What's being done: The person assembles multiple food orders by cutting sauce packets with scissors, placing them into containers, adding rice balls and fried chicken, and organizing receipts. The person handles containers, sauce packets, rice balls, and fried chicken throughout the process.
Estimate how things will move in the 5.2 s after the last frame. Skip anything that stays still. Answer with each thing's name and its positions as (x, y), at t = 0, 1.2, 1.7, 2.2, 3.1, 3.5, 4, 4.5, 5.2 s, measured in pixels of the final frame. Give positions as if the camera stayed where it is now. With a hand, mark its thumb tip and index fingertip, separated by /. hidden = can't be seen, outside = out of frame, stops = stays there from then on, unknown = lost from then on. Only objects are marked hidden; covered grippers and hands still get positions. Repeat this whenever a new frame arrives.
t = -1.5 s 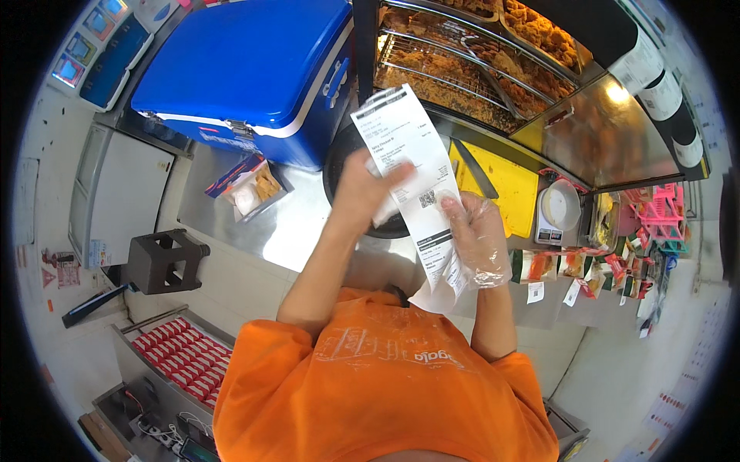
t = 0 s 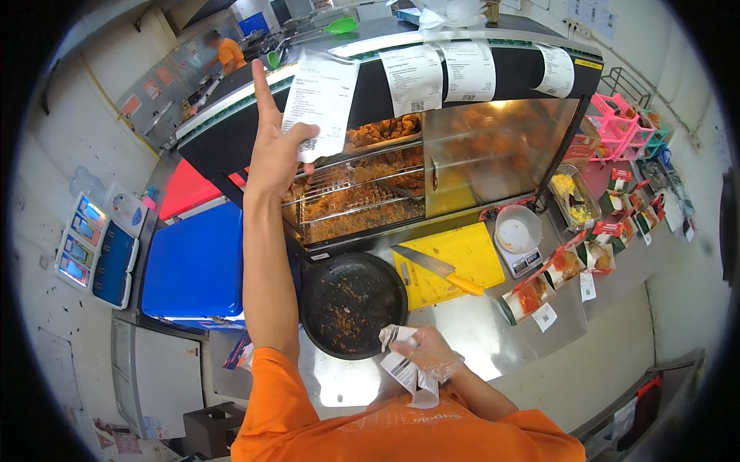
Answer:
white order receipt with QR code: (318, 104) (374, 86) (349, 87) hidden hidden hidden hidden (354, 91) (354, 91)
long white order receipt: (407, 370) (449, 362) (444, 353) (454, 319) (368, 310) (353, 310) (360, 315) (344, 317) (327, 301)
torn white receipt slip: (423, 393) (465, 379) (460, 375) (413, 238) (349, 316) (334, 319) (332, 320) (310, 325) (319, 356)
left hand: (313, 122)/(311, 80) (327, 90)/(347, 57) (315, 97)/(322, 62) (409, 250)/(414, 259) (351, 310)/(353, 301) (341, 310)/(339, 305) (347, 318)/(333, 306) (296, 321)/(289, 298) (340, 349)/(343, 341)
right hand: (393, 347)/(384, 340) (434, 341)/(423, 339) (429, 327)/(421, 322) (433, 284)/(429, 287) (356, 294)/(365, 284) (365, 343)/(365, 329) (373, 312)/(379, 290) (343, 315)/(334, 296) (319, 272)/(327, 229)

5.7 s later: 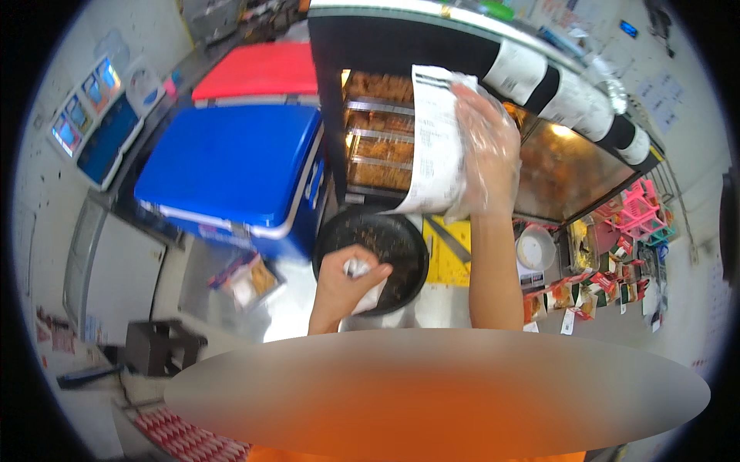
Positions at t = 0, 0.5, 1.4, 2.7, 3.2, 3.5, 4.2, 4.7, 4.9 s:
long white order receipt: (437, 141) (454, 67) (436, 49) hidden hidden hidden hidden hidden hidden
torn white receipt slip: (364, 283) (334, 307) hidden outside outside hidden hidden hidden hidden
left hand: (385, 268)/(374, 270) (333, 300)/(333, 290) (411, 35)/(413, 24) outside/(382, 456) outside outside outside outside outside
right hand: (462, 107)/(456, 89) (467, 20)/(471, 22) (447, 31)/(451, 31) (309, 195)/(305, 184) (374, 459)/(374, 456) outside outside outside outside

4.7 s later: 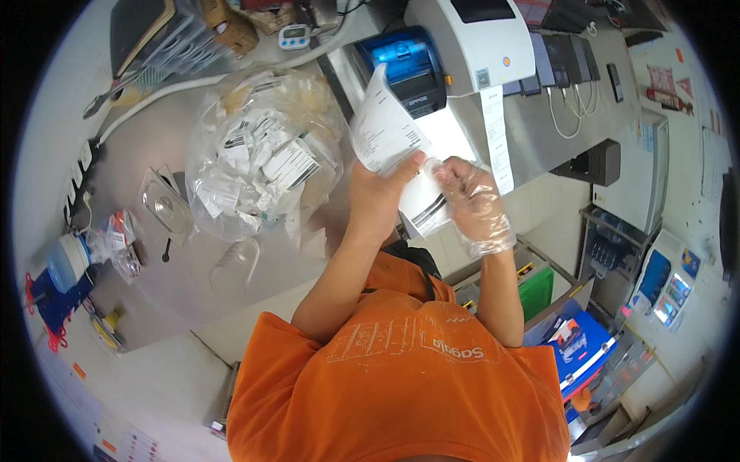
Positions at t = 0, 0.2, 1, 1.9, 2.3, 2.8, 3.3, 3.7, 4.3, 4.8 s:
white printed chicken order receipt: (387, 133) (372, 137) (269, 212) (478, 285) (550, 381) (529, 421) (526, 444) (531, 443) (526, 451) (525, 448)
left hand: (420, 154)/(409, 135) (406, 166)/(397, 154) (327, 213)/(304, 188) (484, 312)/(475, 272) (532, 380)/(553, 355) (524, 381)/(526, 384) (553, 418)/(552, 420) (545, 443)/(540, 451) (538, 447)/(536, 452) (538, 446)/(535, 452)
right hand: (435, 174)/(435, 186) (408, 213)/(414, 213) (353, 239)/(367, 238) (504, 295)/(507, 254) (551, 388)/(566, 377) (531, 432)/(529, 432) (528, 457)/(525, 457) (528, 457)/(526, 455) (533, 449)/(533, 450) outside

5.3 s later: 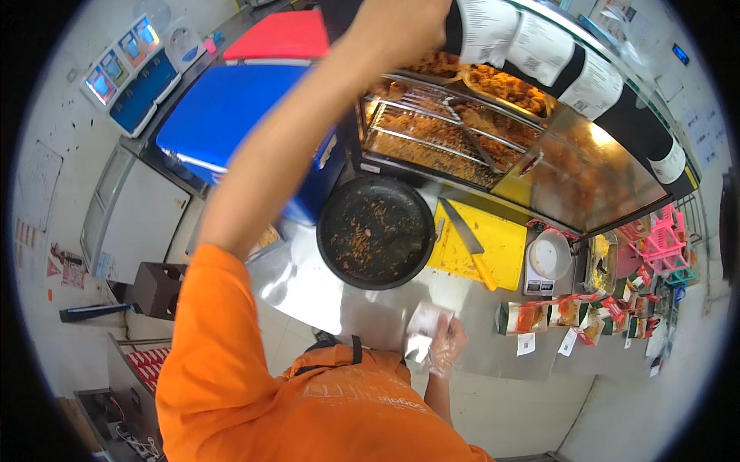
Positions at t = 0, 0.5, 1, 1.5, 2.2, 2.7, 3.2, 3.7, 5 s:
short white order receipt: (425, 333) (202, 288) (155, 200) (157, 118) (248, 20) outside outside (453, 15) hidden
left hand: (437, 22)/outside (199, 292)/(196, 263) (145, 223)/(151, 187) (152, 134)/(161, 108) (237, 29)/(254, 19) outside outside (454, 15)/(460, 19) (594, 106)/(598, 122)
right hand: (447, 317)/(445, 327) (201, 289)/(204, 287) (165, 202)/(179, 196) (156, 101)/(178, 85) (259, 12)/(275, 7) outside outside (470, 28)/(467, 31) (600, 103)/(601, 105)

